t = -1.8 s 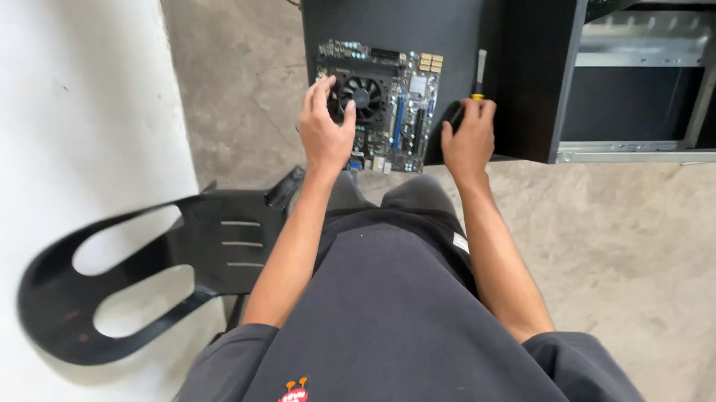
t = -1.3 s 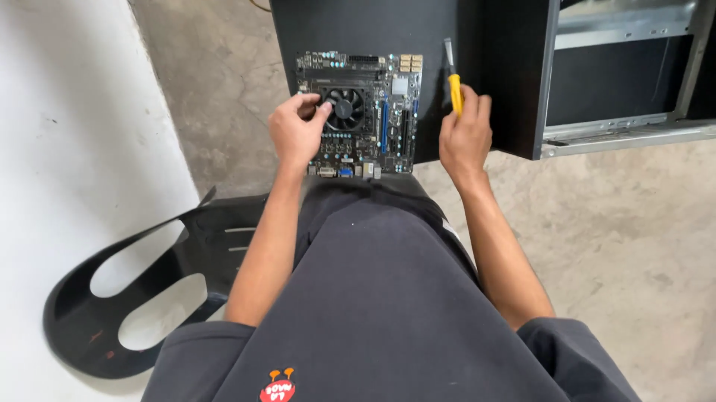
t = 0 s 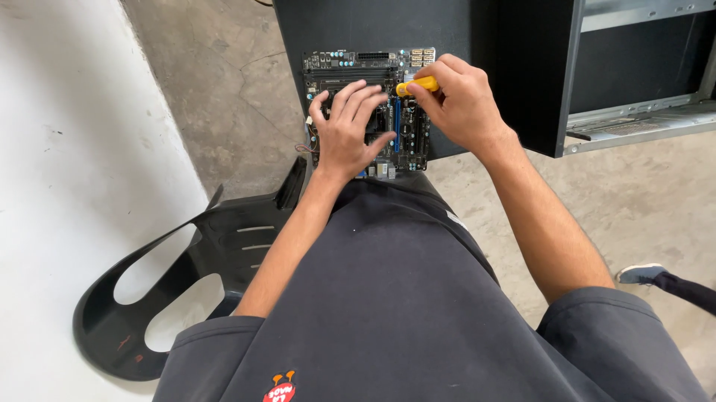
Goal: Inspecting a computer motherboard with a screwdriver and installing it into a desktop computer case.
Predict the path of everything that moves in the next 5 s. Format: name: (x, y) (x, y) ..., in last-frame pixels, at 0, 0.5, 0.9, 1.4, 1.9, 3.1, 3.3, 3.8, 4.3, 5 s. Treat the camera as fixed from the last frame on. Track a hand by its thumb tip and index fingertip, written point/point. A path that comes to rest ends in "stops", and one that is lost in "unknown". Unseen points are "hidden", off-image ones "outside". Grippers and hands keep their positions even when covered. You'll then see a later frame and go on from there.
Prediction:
black CPU cooler fan: (356, 113) (357, 112) (361, 114) (359, 116) (364, 116) (369, 125) (370, 124) (365, 117) stops
left hand: (397, 129)/(383, 99) (379, 129)/(389, 66) (373, 124)/(377, 94) (372, 122)/(375, 85) (375, 124)/(376, 98) (387, 109)/(388, 101) (386, 111)/(385, 101) (383, 139)/(379, 82) (375, 127)/(381, 101) (374, 128)/(381, 88)
right hand: (408, 86)/(418, 79) (410, 85)/(421, 79) (390, 96)/(391, 99) (383, 107)/(379, 73) (378, 89)/(379, 89) (377, 83)/(384, 89) (381, 91)/(372, 84) (379, 93)/(362, 81) (387, 84)/(378, 71) (389, 83)/(383, 75)

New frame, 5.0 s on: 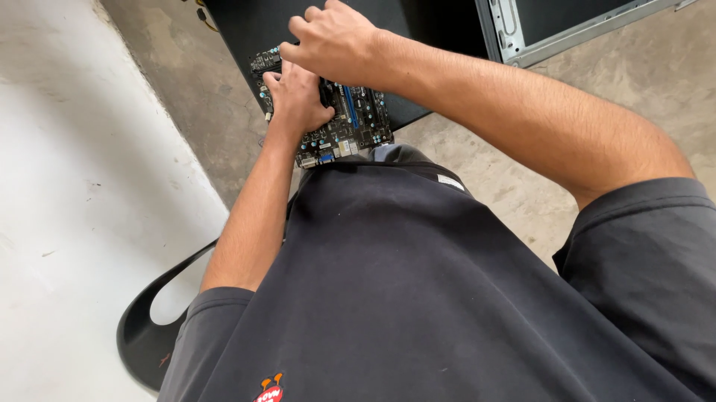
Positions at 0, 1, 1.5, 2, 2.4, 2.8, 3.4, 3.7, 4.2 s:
yellow-handled screwdriver: hidden hidden hidden outside (369, 14) (361, 80) (342, 85) stops
left hand: (326, 109)/(323, 69) (339, 113)/(318, 63) (346, 111)/(323, 69) (336, 57)/(307, 14) (334, 90)/(314, 26) (340, 107)/(330, 82) (318, 81)/(326, 79) stops
right hand: (312, 57)/(305, 50) (316, 54)/(320, 55) (344, 47)/(345, 47) outside (369, 19)/(375, 6) (362, 84)/(368, 74) (342, 90)/(346, 82) (342, 85)/(350, 79) (338, 87)/(343, 80)

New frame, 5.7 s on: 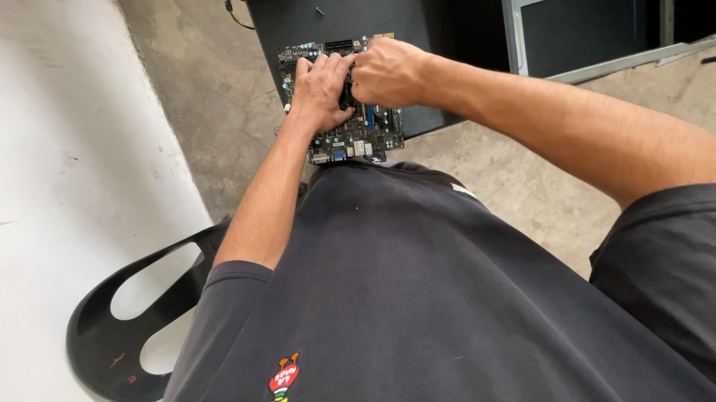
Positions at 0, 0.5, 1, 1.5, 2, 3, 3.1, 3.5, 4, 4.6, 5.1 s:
left hand: (351, 110)/(352, 56) (353, 107)/(348, 69) (350, 106)/(346, 79) (355, 111)/(346, 70) (351, 108)/(348, 70) (348, 109)/(346, 75) (350, 110)/(349, 71) (350, 109)/(344, 77) (352, 111)/(350, 70) stops
right hand: (368, 90)/(383, 88) (343, 99)/(359, 88) (339, 101)/(348, 91) (352, 84)/(361, 85) (345, 94)/(344, 81) (345, 77)/(348, 70) (348, 76)/(337, 70) (354, 84)/(354, 74) (374, 74)/(380, 72) (376, 80)/(376, 80) (367, 88)/(375, 88)

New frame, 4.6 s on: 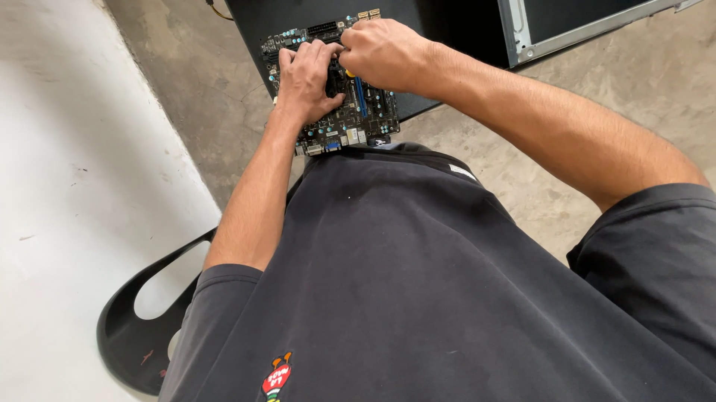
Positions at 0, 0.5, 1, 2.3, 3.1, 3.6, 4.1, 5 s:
yellow-handled screwdriver: (350, 71) hidden hidden hidden hidden hidden (402, 12) (406, 41)
right hand: (360, 60)/(360, 60) (351, 70)/(359, 69) (317, 84)/(318, 77) (321, 92)/(317, 82) (327, 82)/(318, 74) (330, 75)/(324, 72) (421, 25)/(413, 11) (351, 75)/(344, 70)

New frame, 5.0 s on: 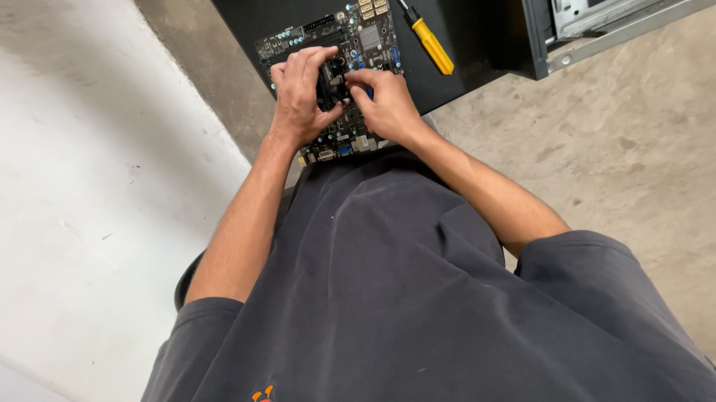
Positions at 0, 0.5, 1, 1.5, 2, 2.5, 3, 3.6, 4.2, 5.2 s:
left hand: (341, 102)/(334, 51) (338, 95)/(332, 47) (303, 93)/(284, 61) (282, 98)/(284, 87) (276, 95)/(282, 81) (291, 96)/(282, 82) (286, 96)/(282, 85) (353, 102)/(326, 38) (348, 105)/(334, 54) (347, 101)/(330, 39)
right hand: (352, 85)/(345, 75) (340, 79)/(342, 63) (334, 84)/(344, 73) (322, 88)/(346, 72) (317, 82)/(335, 73) (317, 87)/(333, 74) (346, 103)/(332, 72) (360, 89)/(345, 56) (348, 76)/(346, 62) (355, 63)/(340, 62)

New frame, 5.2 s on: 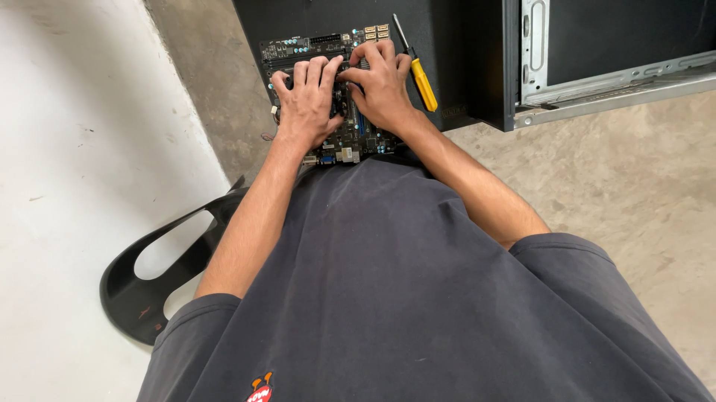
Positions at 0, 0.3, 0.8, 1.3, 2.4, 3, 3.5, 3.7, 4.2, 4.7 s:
yellow-handled screwdriver: (415, 64) (415, 64) (415, 63) (413, 64) (344, 79) (385, 65) (390, 88) (390, 91) (374, 109) (378, 109)
left hand: (338, 116)/(336, 58) (336, 116)/(333, 47) (343, 112)/(329, 41) (340, 109)/(326, 38) (341, 107)/(333, 47) (338, 116)/(337, 70) (341, 118)/(342, 70) (340, 115)/(342, 77) (343, 113)/(347, 73) (343, 111)/(351, 71)
right hand: (354, 84)/(341, 81) (364, 79)/(353, 67) (407, 102)/(414, 68) (407, 96)/(408, 69) (337, 114)/(342, 116) (389, 79)/(390, 82) (397, 109)/(402, 97) (403, 110)/(403, 100) (388, 114)/(391, 122) (394, 115)/(390, 112)

